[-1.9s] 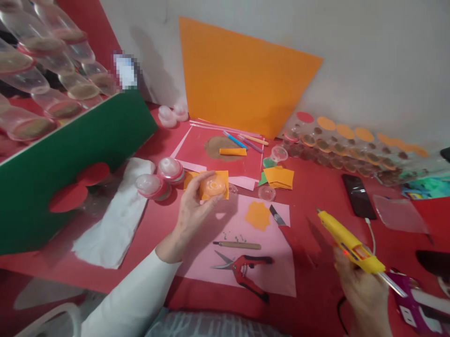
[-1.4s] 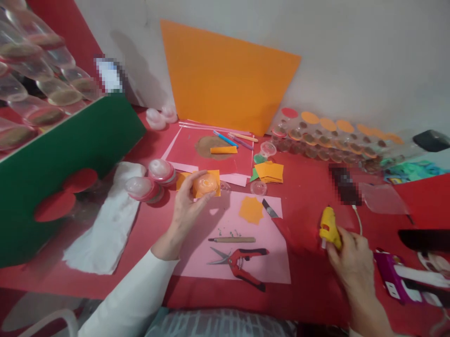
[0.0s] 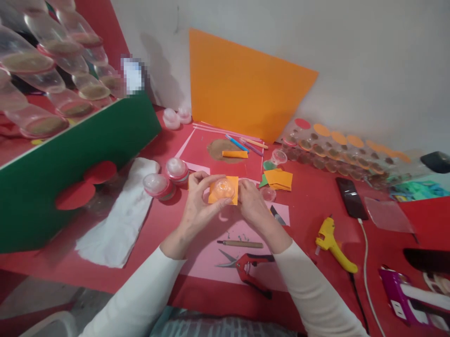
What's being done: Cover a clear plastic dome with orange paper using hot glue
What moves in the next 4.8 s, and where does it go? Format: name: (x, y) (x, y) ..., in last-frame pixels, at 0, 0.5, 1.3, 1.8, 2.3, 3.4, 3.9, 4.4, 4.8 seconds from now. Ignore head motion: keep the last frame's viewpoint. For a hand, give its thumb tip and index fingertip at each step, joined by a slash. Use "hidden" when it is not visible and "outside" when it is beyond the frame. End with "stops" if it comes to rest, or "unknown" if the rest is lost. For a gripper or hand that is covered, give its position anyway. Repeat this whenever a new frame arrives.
clear plastic dome on orange paper square: (224, 190) (238, 211) (240, 216) (235, 214) (239, 216) (243, 216) stops
clear plastic dome: (260, 194) (289, 196) (264, 203) (249, 209) (245, 208) stops
left hand: (232, 196)/(224, 179) (239, 217)/(241, 202) (240, 223)/(241, 207) (249, 241)/(246, 196) (251, 233)/(246, 200) (251, 229)/(244, 203) (250, 226)/(243, 203) (249, 224)/(243, 203) (248, 222)/(244, 203)
right hand: (233, 197)/(228, 191) (289, 194)/(291, 189) (261, 214)/(268, 207) (249, 220)/(247, 219) (247, 220)/(249, 207) (249, 218)/(249, 202) (248, 217)/(248, 202) (248, 218)/(248, 202) (253, 220)/(248, 200)

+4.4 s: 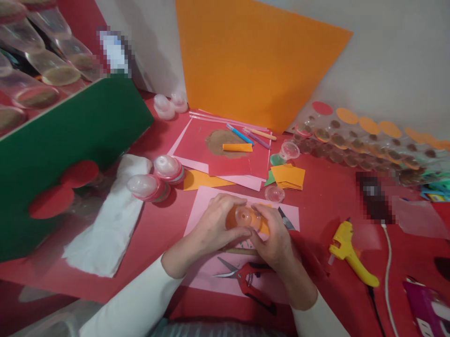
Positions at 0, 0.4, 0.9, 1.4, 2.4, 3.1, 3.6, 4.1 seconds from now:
left hand: (252, 231)/(246, 206) (250, 229)/(246, 206) (252, 230)/(247, 205) (253, 231)/(246, 205) (255, 232)/(247, 206) (252, 227)/(246, 206) (245, 213)/(245, 205) (246, 213)/(245, 205)

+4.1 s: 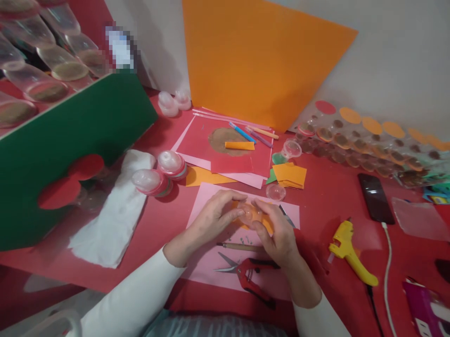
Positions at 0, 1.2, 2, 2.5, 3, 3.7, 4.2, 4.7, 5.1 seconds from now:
left hand: (247, 209)/(245, 201) (246, 208)/(246, 201) (246, 208)/(246, 201) (244, 206)/(247, 200) (239, 201)/(246, 194) (243, 214)/(243, 201) (242, 212)/(242, 201) (245, 213)/(244, 200) (241, 206)/(242, 199)
right hand: (256, 219)/(252, 200) (255, 220)/(252, 202) (255, 220)/(253, 203) (254, 221)/(251, 203) (250, 222)/(251, 201) (248, 222)/(250, 199) (248, 221)/(249, 199) (248, 220)/(250, 198) (246, 224)/(252, 203)

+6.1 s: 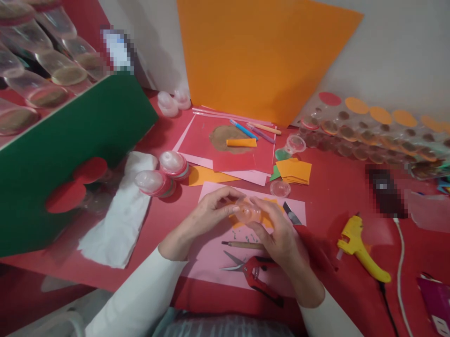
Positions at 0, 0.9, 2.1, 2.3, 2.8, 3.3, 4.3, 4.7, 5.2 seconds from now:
left hand: (244, 206)/(243, 201) (246, 205)/(242, 203) (245, 218)/(244, 201) (245, 218)/(245, 202) (242, 204)/(244, 200) (248, 226)/(242, 193) (249, 218)/(244, 194) (248, 222)/(244, 194) (245, 224)/(249, 201)

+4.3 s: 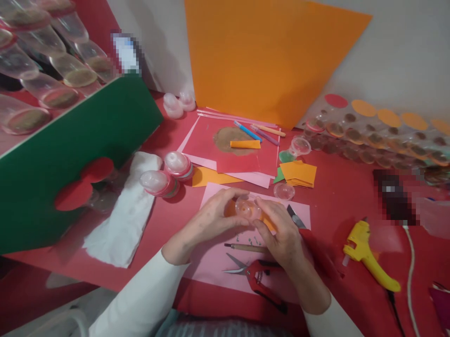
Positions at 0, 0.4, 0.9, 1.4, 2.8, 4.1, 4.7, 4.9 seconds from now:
clear plastic dome on orange paper square: (250, 214) (253, 215) (252, 218) (253, 220) (258, 225) (256, 222) (254, 216) (257, 220)
clear plastic dome: (245, 208) (247, 210) (248, 216) (245, 217) (254, 219) (249, 209) (239, 195) (249, 209)
left hand: (252, 220)/(248, 196) (252, 224)/(248, 196) (248, 226)/(253, 203) (243, 218)/(247, 205) (248, 227)/(247, 222) (257, 223)/(251, 209) (255, 220)/(247, 205) (252, 220)/(246, 210)
right hand: (256, 217)/(252, 196) (260, 218)/(254, 200) (254, 227)/(253, 202) (251, 227)/(250, 203) (251, 241)/(261, 200) (270, 234)/(286, 208) (253, 234)/(267, 195) (257, 231)/(269, 196)

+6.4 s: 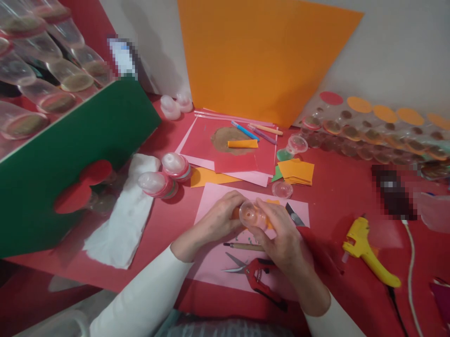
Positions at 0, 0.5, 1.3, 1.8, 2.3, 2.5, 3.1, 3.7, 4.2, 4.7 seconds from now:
clear plastic dome on orange paper square: (256, 219) (256, 219) (256, 219) (256, 219) (256, 220) (256, 221) (256, 221) (256, 222) (240, 217) (239, 217)
right hand: (252, 221)/(252, 199) (252, 222)/(252, 201) (252, 222)/(253, 200) (252, 222)/(253, 201) (251, 228)/(257, 195) (250, 226)/(254, 197) (249, 223)/(252, 199) (244, 236)/(253, 196) (231, 236)/(234, 207) (234, 235)/(236, 205)

